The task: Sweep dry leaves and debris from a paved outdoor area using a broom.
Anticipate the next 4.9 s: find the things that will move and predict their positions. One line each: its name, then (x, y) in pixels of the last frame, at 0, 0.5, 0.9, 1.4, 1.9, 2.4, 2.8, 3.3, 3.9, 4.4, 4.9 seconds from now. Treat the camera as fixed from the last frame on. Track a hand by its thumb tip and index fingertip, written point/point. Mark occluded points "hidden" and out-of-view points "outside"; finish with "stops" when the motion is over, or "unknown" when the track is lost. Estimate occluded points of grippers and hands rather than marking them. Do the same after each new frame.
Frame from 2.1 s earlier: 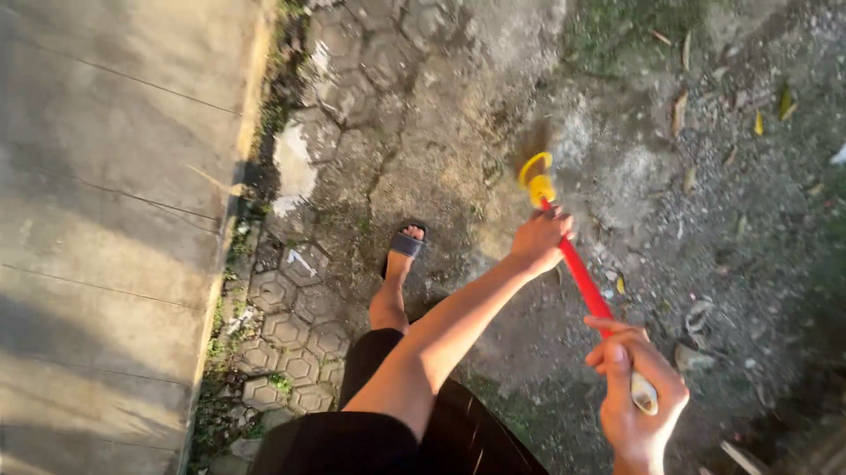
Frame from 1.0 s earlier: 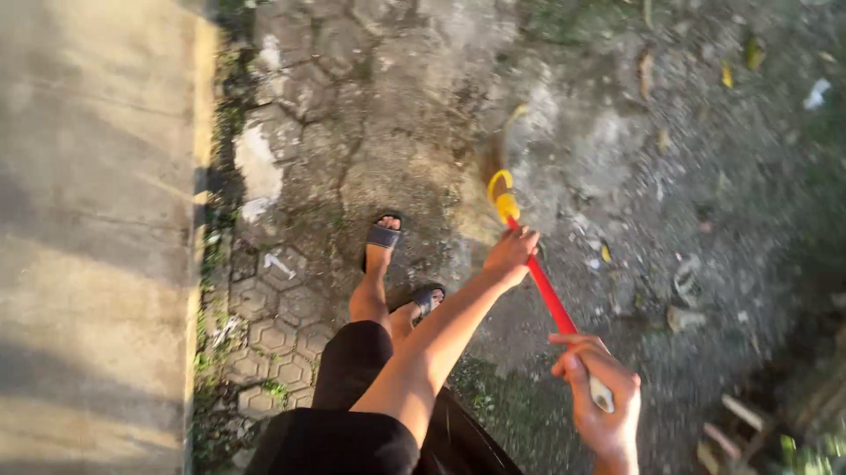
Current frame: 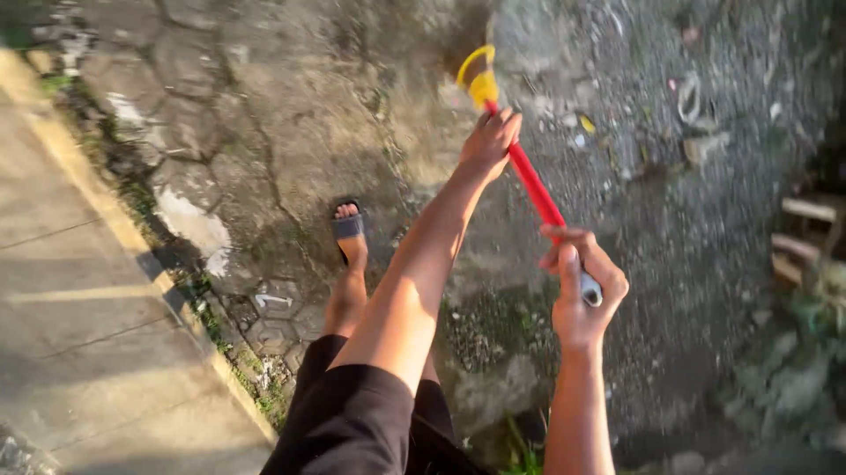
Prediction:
broom with red handle and yellow head: (513, 148) (521, 249) (588, 217) (792, 239) (734, 336) (770, 161) outside (797, 73) outside outside outside
left hand: (510, 140)/(513, 121) (489, 235)/(493, 219) (540, 213)/(539, 201) (706, 215)/(714, 212) (660, 306)/(646, 315) (676, 142)/(673, 141) (786, 94)/(787, 79) (676, 83)/(665, 85) (830, 84)/(822, 81) (763, 236)/(755, 231) (808, 106)/(814, 98)
right hand: (574, 245)/(551, 249) (646, 366)/(631, 373) (757, 249)/(728, 272) outside outside/(838, 431) outside outside outside outside outside outside

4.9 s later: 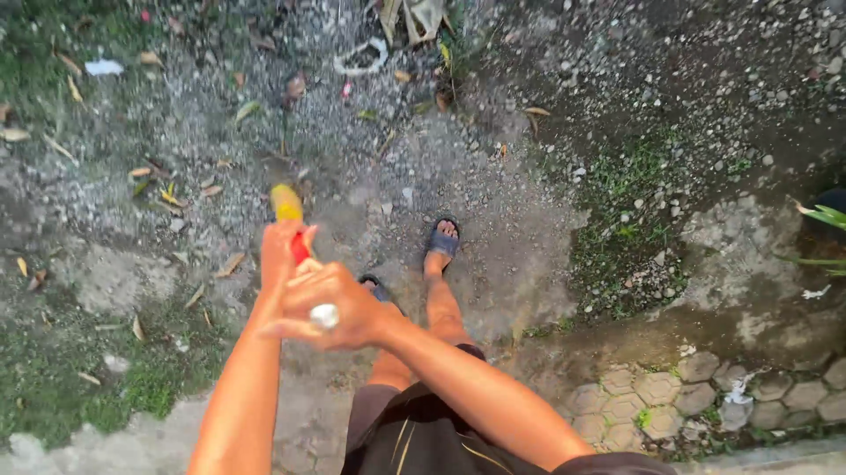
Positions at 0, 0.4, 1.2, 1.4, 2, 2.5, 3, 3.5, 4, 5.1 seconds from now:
broom with red handle and yellow head: (297, 240) (485, 209) (418, 191) (386, 205) (572, 180) (337, 153) (669, 20) (467, 10) outside outside
large crumpled beige scrap: (423, 17) (423, 17) (423, 17) (423, 17) (423, 17) (423, 17) (423, 17) (326, 68) (184, 164) (184, 164)
whitish ring-shaped scrap: (361, 57) (361, 57) (427, 43) (374, 77) (342, 74) (253, 87) (246, 113) stops
left hand: (315, 229)/(306, 234) (489, 201)/(481, 203) (406, 183)/(400, 177) (379, 196)/(371, 188) (564, 174)/(558, 185) (348, 166)/(340, 167) (649, 53)/(640, 42) (448, 48)/(439, 46) outside outside
right hand: (274, 337)/(312, 324) (617, 305)/(589, 325) (481, 264)/(495, 276) (473, 263)/(478, 279) (588, 254)/(595, 260) (405, 174)/(401, 167) (775, 118)/(759, 125) (555, 12)/(551, 29) outside outside

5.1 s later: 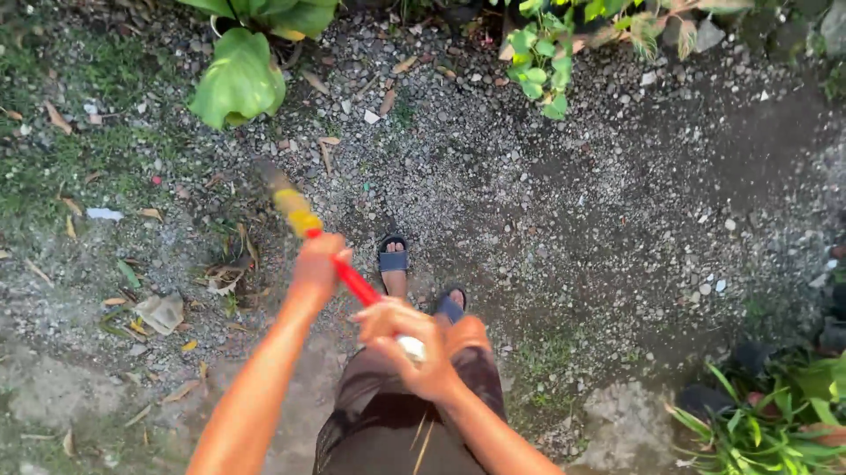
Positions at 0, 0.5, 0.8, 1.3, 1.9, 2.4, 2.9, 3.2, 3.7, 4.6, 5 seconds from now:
broom with red handle and yellow head: (337, 264) (510, 151) (511, 113) (451, 130) (440, 129) (509, 67) (470, 108) (478, 83) (477, 55) (403, 107) (413, 75)
left hand: (348, 250)/(338, 256) (519, 151)/(506, 151) (507, 115)/(502, 115) (447, 147)/(437, 149) (437, 152)/(430, 151) (512, 91)/(502, 89) (470, 125)/(459, 125) (476, 88)/(465, 80) (466, 78)/(460, 80) (398, 139)/(395, 135) (424, 80)/(424, 89)
right hand: (374, 343)/(380, 352) (494, 234)/(511, 240) (500, 177)/(521, 179) (536, 163)/(559, 170) (517, 131)/(531, 136) (507, 118)/(530, 120) (500, 150)/(533, 149) (495, 156)/(516, 151) (564, 43)/(584, 49) (481, 88)/(496, 101) (413, 125)/(430, 126)

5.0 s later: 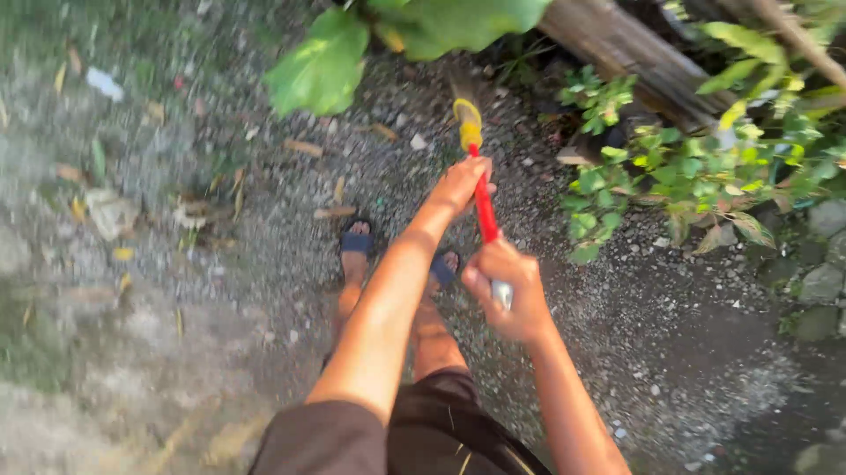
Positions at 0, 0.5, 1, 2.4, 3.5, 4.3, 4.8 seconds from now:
broom with red handle and yellow head: (481, 191) (260, 243) (335, 232) (81, 220) (37, 223) (142, 167) (81, 72)
left hand: (484, 177)/(480, 184) (285, 213)/(287, 222) (386, 227)/(384, 228) (167, 207)/(155, 198) (121, 204)/(112, 201) (204, 150)/(202, 154) (184, 81)/(185, 82)
right hand: (464, 277)/(477, 284) (278, 334)/(299, 351) (247, 339)/(263, 339) (41, 291)/(96, 313) outside/(35, 308) (63, 239)/(72, 234) outside

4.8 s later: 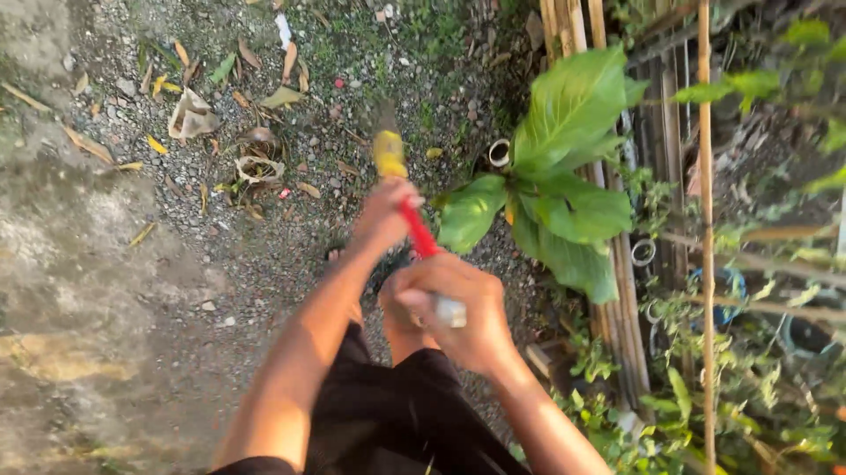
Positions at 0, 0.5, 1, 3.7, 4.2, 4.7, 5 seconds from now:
broom with red handle and yellow head: (406, 207) (385, 176) (252, 139) (271, 0) outside outside outside
left hand: (414, 198)/(413, 198) (397, 174)/(396, 173) (297, 153)/(293, 151) unknown
right hand: (400, 299)/(403, 293) (351, 210)/(352, 207) (179, 205)/(186, 206) outside outside outside outside

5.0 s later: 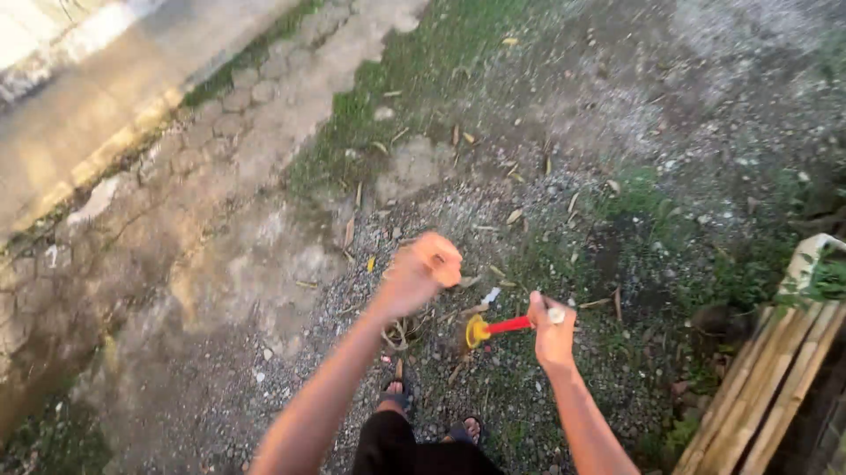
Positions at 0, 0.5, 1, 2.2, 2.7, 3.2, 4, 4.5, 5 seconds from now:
broom with red handle and yellow head: (505, 326) (404, 363) (432, 338) (510, 324) (453, 361) (526, 334) (544, 343) (465, 407) (516, 322)
large crumpled beige scrap: (408, 280) (408, 280) (394, 276) (430, 258) stops
whitish ring-shaped scrap: (397, 334) (397, 334) (420, 277) hidden hidden hidden hidden hidden hidden
left hand: (455, 282)/(456, 263) (423, 371)/(414, 358) (468, 336)/(462, 343) (521, 319)/(515, 326) (457, 368)/(446, 366) (533, 331)/(529, 334) (560, 345)/(556, 344) (482, 414)/(469, 404) (522, 314)/(516, 314)
right hand: (536, 293)/(539, 320) (454, 342)/(468, 367) (420, 359)/(430, 367) (537, 346)/(546, 365) (512, 295)/(523, 319) (586, 338)/(580, 348) (588, 367)/(603, 384) (533, 380)/(543, 402) (534, 351)/(550, 363)

